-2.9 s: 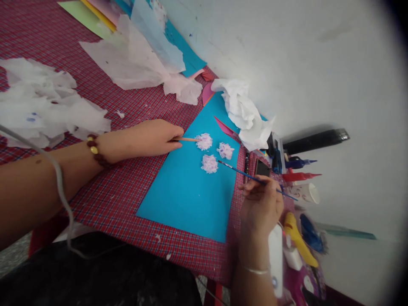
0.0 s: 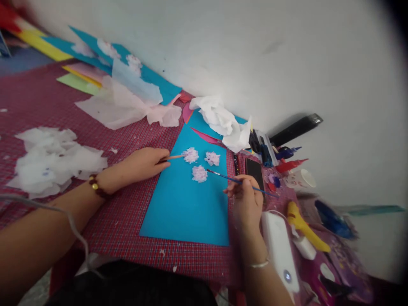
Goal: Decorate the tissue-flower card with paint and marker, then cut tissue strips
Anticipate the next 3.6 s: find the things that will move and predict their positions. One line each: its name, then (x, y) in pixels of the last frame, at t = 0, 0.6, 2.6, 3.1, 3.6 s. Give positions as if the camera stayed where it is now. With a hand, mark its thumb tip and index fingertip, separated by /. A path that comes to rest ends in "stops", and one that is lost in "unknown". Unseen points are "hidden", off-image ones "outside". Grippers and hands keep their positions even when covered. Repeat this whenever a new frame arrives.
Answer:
thin blue paintbrush: (242, 184) (239, 185) (167, 157) (164, 157) (156, 177)
pointed wooden stick: (167, 158) (167, 161) hidden hidden (148, 172)
left hand: (145, 160)/(136, 163) (145, 161)/(135, 163) (132, 162)/(122, 172) (125, 157)/(132, 163) (118, 184)/(127, 173)
right hand: (221, 176)/(211, 176) (215, 174)/(203, 168) unknown

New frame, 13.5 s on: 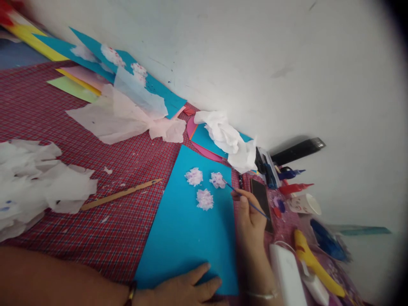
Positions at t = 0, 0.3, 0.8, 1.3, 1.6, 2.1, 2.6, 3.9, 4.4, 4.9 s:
thin blue paintbrush: (246, 200) (246, 198) (252, 201) (256, 208) (241, 206) stops
right hand: (221, 194)/(214, 188) (223, 192)/(213, 189) (223, 192)/(214, 188) (239, 200)/(222, 202) (220, 199)/(206, 203) (217, 198)/(205, 200) (221, 197)/(209, 201) (220, 197)/(210, 200) stops

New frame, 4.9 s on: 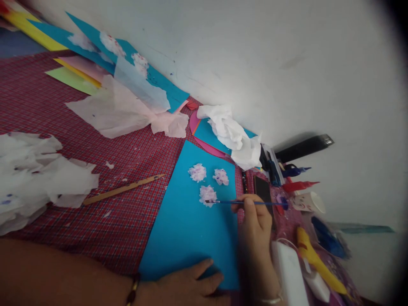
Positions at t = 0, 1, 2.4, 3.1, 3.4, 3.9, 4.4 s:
thin blue paintbrush: (247, 202) (258, 209) (256, 207) (253, 207) (253, 207) (266, 209) (258, 207)
right hand: (227, 195)/(217, 197) (230, 201)/(216, 203) (228, 199)/(216, 201) (227, 198)/(215, 201) (227, 198)/(215, 201) (244, 202)/(229, 201) (232, 198)/(219, 199)

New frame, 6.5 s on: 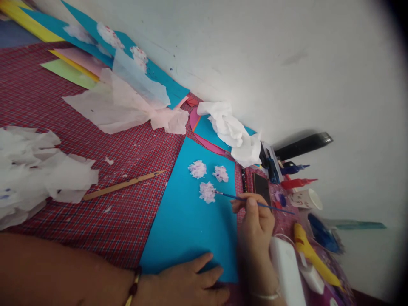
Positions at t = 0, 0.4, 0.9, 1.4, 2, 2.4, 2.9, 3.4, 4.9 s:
left hand: outside/(197, 302) outside/(198, 302) outside/(197, 301) outside/(197, 300) outside/(195, 303) outside/(195, 305) outside/(195, 305) outside outside
right hand: (226, 195)/(214, 196) (222, 195)/(211, 195) (219, 193)/(208, 195) (217, 194)/(207, 195) (216, 194)/(206, 195) (214, 193)/(204, 194) (215, 194)/(205, 195) (214, 194)/(204, 195) (218, 194)/(208, 195)

